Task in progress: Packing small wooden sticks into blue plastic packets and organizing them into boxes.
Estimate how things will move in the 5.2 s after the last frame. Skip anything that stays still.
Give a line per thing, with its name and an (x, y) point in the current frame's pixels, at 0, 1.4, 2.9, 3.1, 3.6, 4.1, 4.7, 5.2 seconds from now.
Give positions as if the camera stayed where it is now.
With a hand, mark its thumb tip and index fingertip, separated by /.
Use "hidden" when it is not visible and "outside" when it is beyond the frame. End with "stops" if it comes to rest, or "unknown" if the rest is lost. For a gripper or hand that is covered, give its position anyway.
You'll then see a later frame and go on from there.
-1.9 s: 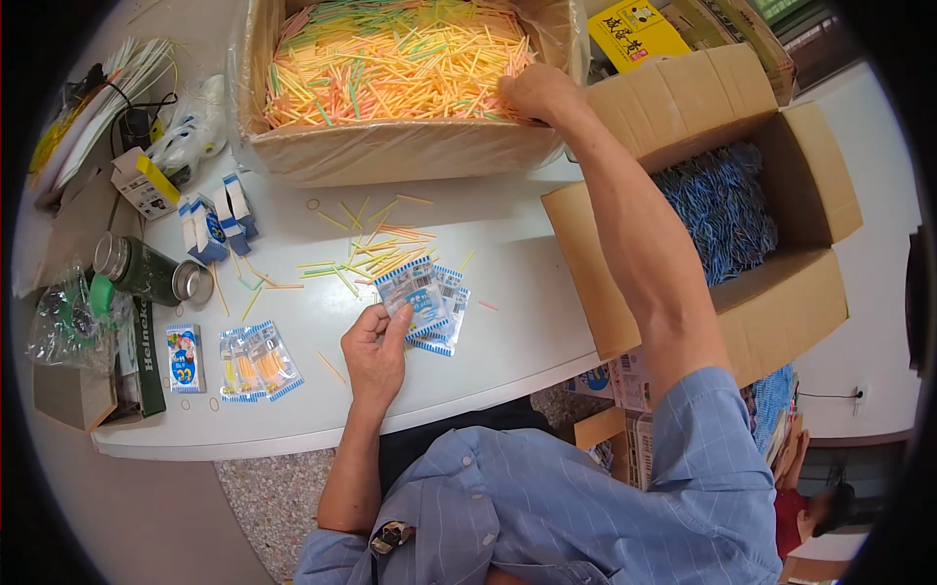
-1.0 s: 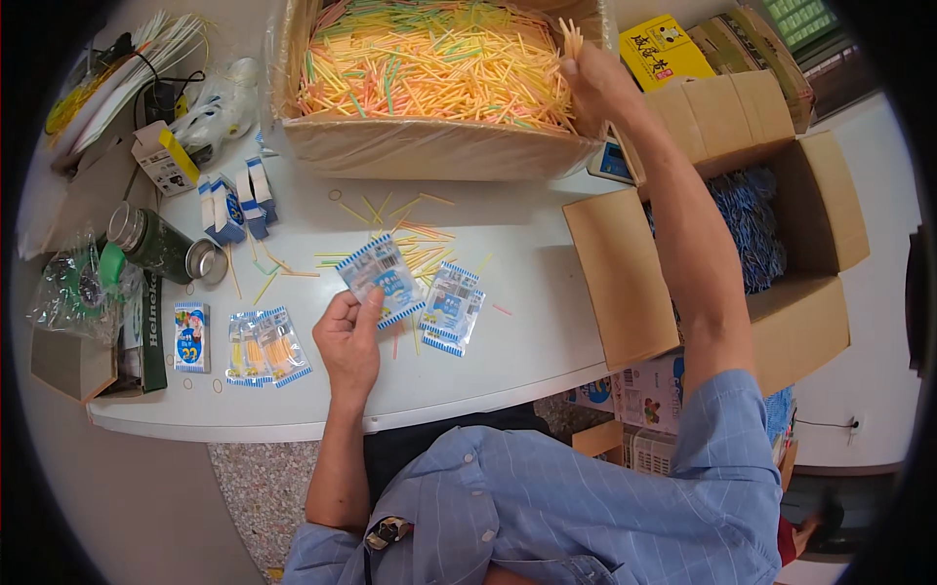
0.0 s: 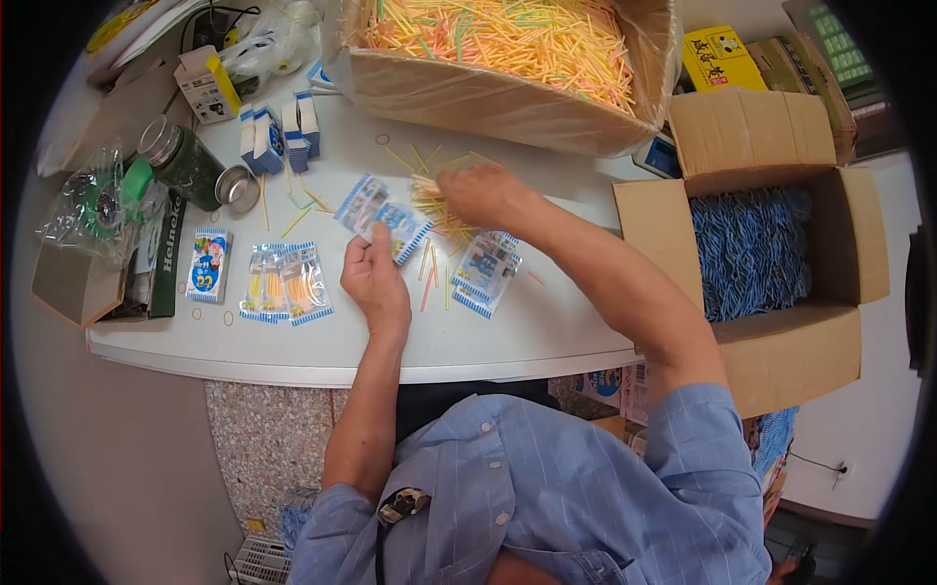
blue and clear plastic packet: (384, 221) (412, 239) (417, 244) (415, 244) (416, 245) (416, 239) (349, 212) (363, 210)
handful of colored sticks: hidden hidden hidden (514, 63) (509, 67) outside (423, 142) (423, 201)
left hand: (375, 229)/(384, 234) (404, 246)/(408, 247) (411, 251)/(412, 252) (410, 251)/(412, 252) (410, 252)/(412, 253) (410, 246)/(413, 249) (345, 224)/(356, 242) (358, 219)/(367, 223)
right hand: (452, 200)/(452, 192) (569, 82)/(582, 57) (519, 85)/(510, 46) (513, 88)/(509, 59) (508, 84)/(511, 67) outside (426, 144)/(428, 139) (431, 213)/(424, 180)

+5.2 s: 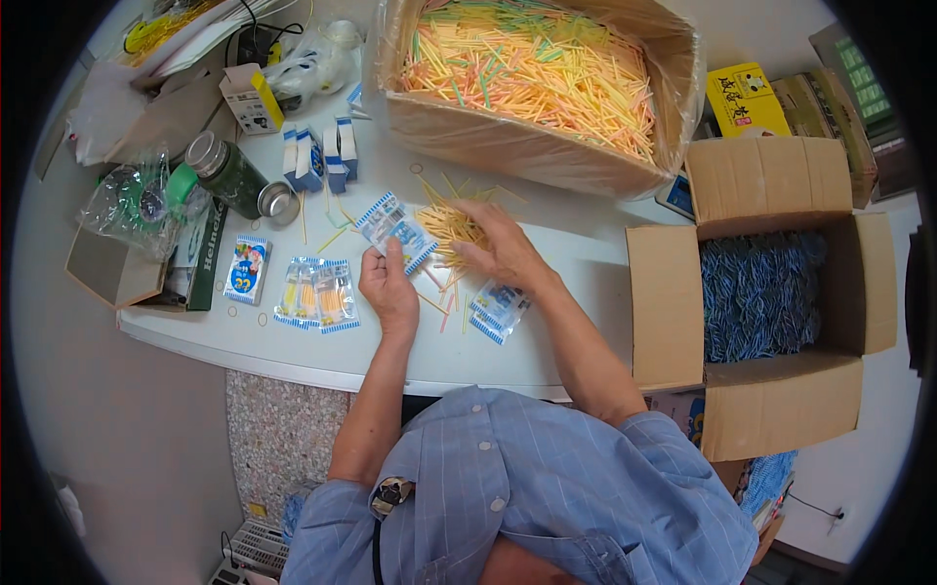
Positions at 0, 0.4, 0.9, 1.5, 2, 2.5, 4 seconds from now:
blue and clear plastic packet: (395, 234) (364, 276) (387, 279) (439, 194) (461, 202) (354, 250) (368, 279)
small bundle of colored sticks: hidden hidden (481, 246) (482, 259) (472, 277) (474, 261) (462, 269)
left hand: (390, 242)/(397, 246) (358, 282)/(363, 274) (381, 284)/(386, 280) (425, 196)/(438, 196) (456, 204)/(465, 206) (343, 254)/(355, 246) (361, 285)/(368, 274)
right hand: (457, 242)/(453, 211) (497, 243)/(506, 218) (483, 243)/(490, 236) (478, 248)/(464, 256) (459, 252)/(455, 265) (471, 261)/(485, 263) (459, 278)/(463, 279)

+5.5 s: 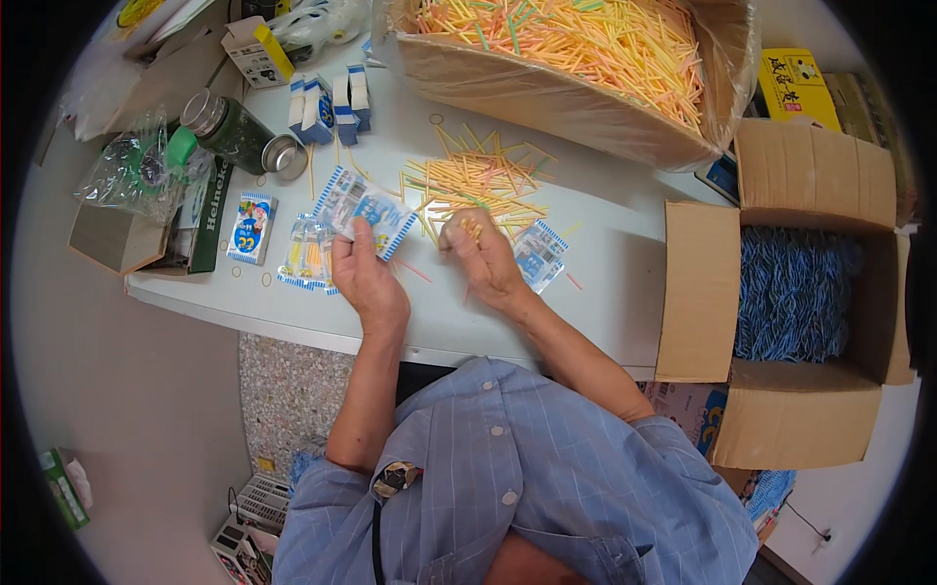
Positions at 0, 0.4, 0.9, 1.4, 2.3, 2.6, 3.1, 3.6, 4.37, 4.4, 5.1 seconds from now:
blue and clear plastic packet: (365, 214) (364, 219) (410, 216) (453, 279) (459, 288) (457, 280) (428, 284) (382, 280) (362, 278) (362, 279) (385, 283)
small bundle of colored sticks: (470, 231) (452, 254) (487, 226) (503, 205) (474, 237) (466, 245) (428, 281) (382, 283) (366, 283) (366, 284) (386, 287)
few yellow sticks: hidden hidden hidden hidden hidden hidden hidden (406, 203) (382, 191) (381, 192) (401, 198)
left hand: (356, 223)/(365, 209) (352, 227)/(357, 214) (406, 206)/(414, 206) (447, 266)/(454, 277) (454, 276)/(464, 276) (451, 270)/(456, 257) (422, 271)/(429, 259) (375, 272)/(375, 254) (358, 270)/(366, 260) (357, 270)/(365, 261) (380, 278)/(380, 263)
right hand: (453, 232)/(450, 237) (441, 257)/(435, 249) (496, 200)/(486, 195) (525, 177)/(510, 163) (475, 221)/(456, 218) (471, 221)/(445, 228) (436, 225)/(423, 200) (412, 196)/(393, 189) (392, 195)/(396, 189) (393, 197)/(397, 189) (398, 182)/(398, 181)

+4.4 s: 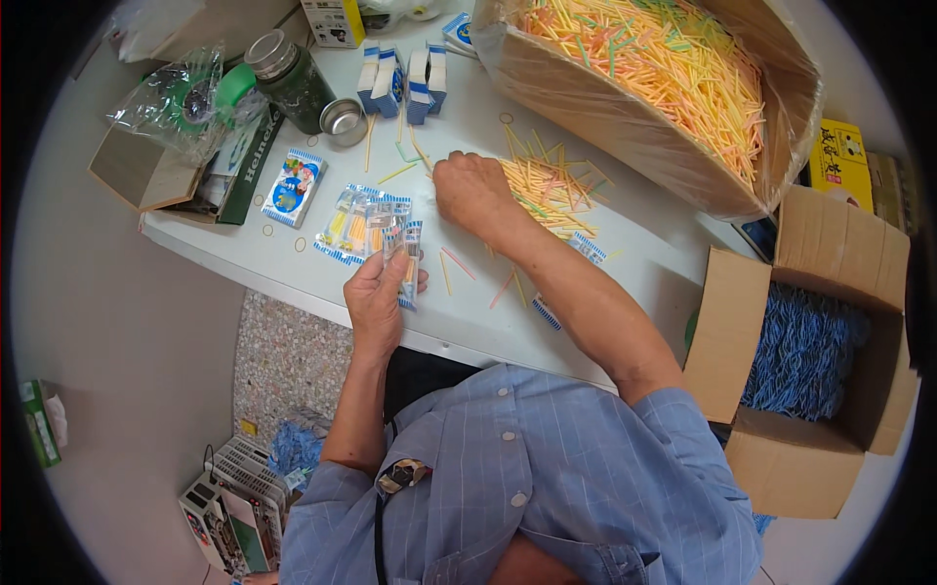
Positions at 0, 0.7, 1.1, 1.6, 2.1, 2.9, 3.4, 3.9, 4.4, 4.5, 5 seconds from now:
blue and clear plastic packet: (404, 263) (426, 272) (440, 274) (452, 280) (453, 279) (457, 278) (393, 235) (376, 225) (365, 221) stops
small bundle of colored sticks: (407, 269) (426, 276) (439, 279) (452, 285) (453, 283) (458, 283) (392, 239) (374, 232) (365, 229) stops
few yellow sticks: (435, 178) (461, 190) (481, 214) (473, 230) (465, 250) hidden hidden hidden hidden hidden hidden
left hand: (401, 254)/(409, 246) (422, 266)/(423, 251) (435, 266)/(436, 252) (446, 273)/(447, 259) (452, 274)/(448, 251) (458, 272)/(450, 248) (405, 242)/(388, 237) (386, 238)/(347, 208) (565, 281)/(538, 259) (561, 281)/(539, 258) (535, 292)/(532, 285)
right hand: (446, 186)/(451, 180) (462, 173)/(461, 172) (494, 205)/(492, 198) (483, 223)/(483, 211) (478, 241)/(477, 234) (475, 243)/(472, 228) (447, 245)/(448, 228) (477, 273)/(474, 257) (601, 284)/(614, 272) (594, 287)/(606, 275) (600, 251)/(603, 239)

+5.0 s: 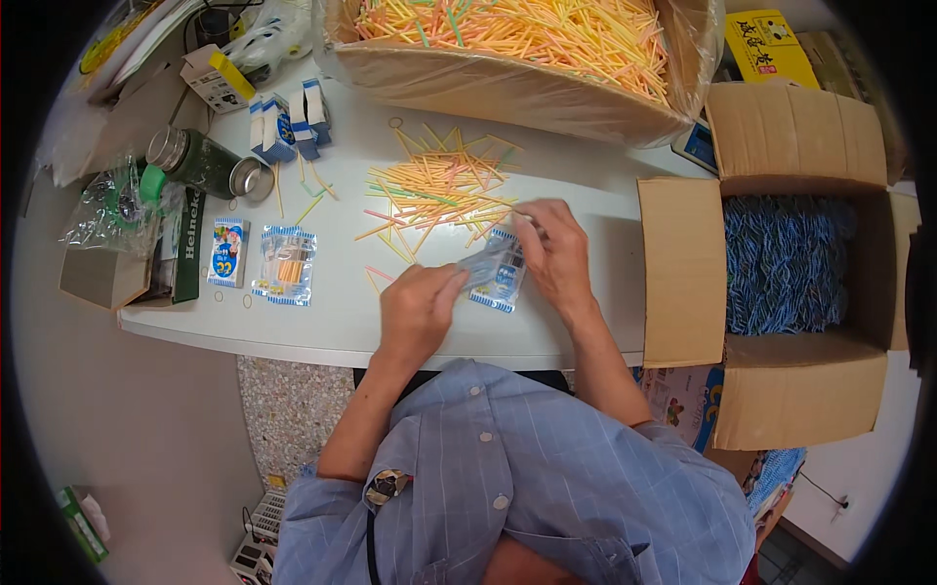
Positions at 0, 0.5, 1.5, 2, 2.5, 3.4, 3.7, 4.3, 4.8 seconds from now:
blue and clear plastic packet: (485, 260) (344, 266) (441, 173) (315, 193) (333, 199) (413, 266) (427, 287) (397, 287) (353, 294)
small bundle of colored sticks: hidden (441, 189) (444, 251) (442, 217) (452, 223) (469, 193) (445, 213) (399, 275) (356, 293)
left hand: (466, 282)/(461, 275) (354, 277)/(363, 278) (443, 173)/(459, 175) (316, 205)/(328, 201) (337, 204)/(345, 198) (409, 260)/(418, 261) (428, 277)/(438, 270) (408, 276)/(411, 263) (344, 275)/(351, 262)
right hand: (522, 221)/(522, 208) (449, 201)/(440, 180) (433, 224)/(422, 239) (434, 217)/(429, 221) (445, 208)/(437, 211) (497, 160)/(478, 154) (470, 179)/(447, 175) (427, 234)/(413, 215) (449, 277)/(474, 271)

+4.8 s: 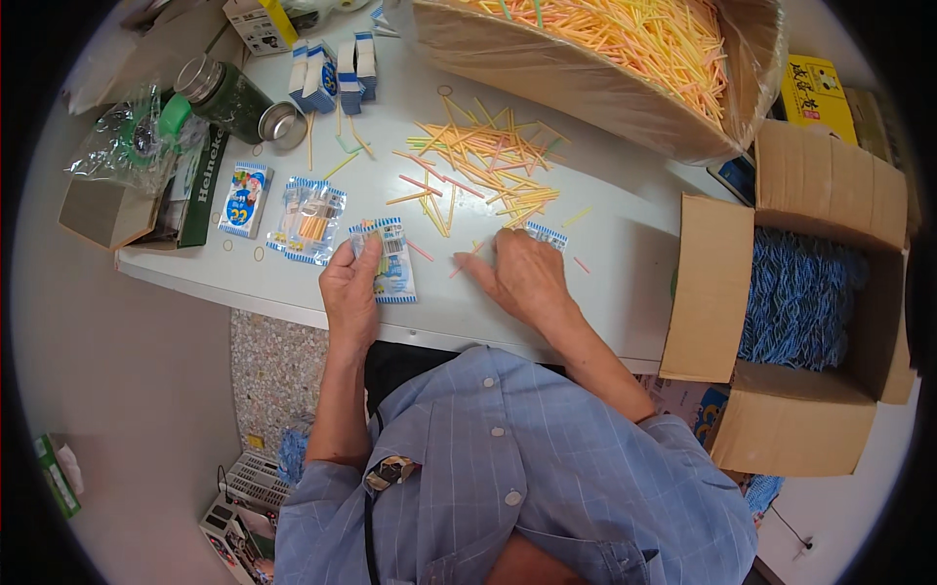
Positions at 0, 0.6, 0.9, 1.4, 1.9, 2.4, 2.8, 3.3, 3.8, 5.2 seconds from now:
blue and clear plastic packet: (382, 260) (414, 274) (442, 286) (446, 282) (391, 255) (327, 222) stops
blue and clear plastic packet: (542, 252) (542, 252) (542, 252) (542, 252) (542, 252) (542, 252) (538, 260) (528, 257) (482, 249) (493, 116)
small bundle of colored sticks: (382, 260) (415, 260) (443, 272) (446, 282) (391, 258) (327, 229) stops
few yellow sticks: (495, 238) (485, 225) (480, 219) (454, 254) hidden hidden hidden hidden hidden hidden
left hand: (371, 240)/(379, 227) (413, 267)/(413, 249) (440, 279)/(444, 259) (449, 275)/(448, 249) (399, 260)/(388, 239) (506, 258)/(478, 242) (530, 261)/(508, 261) (511, 264)/(511, 244) (464, 256)/(462, 251) (482, 99)/(497, 116)
right hand: (479, 258)/(503, 256) (490, 218)/(488, 214) (492, 213)/(506, 167) (460, 252)/(455, 231) (454, 259)/(449, 240) (585, 241)/(588, 234) (571, 254)/(574, 248) (555, 260)/(562, 246) (542, 234)/(552, 222) (467, 176)/(459, 196)

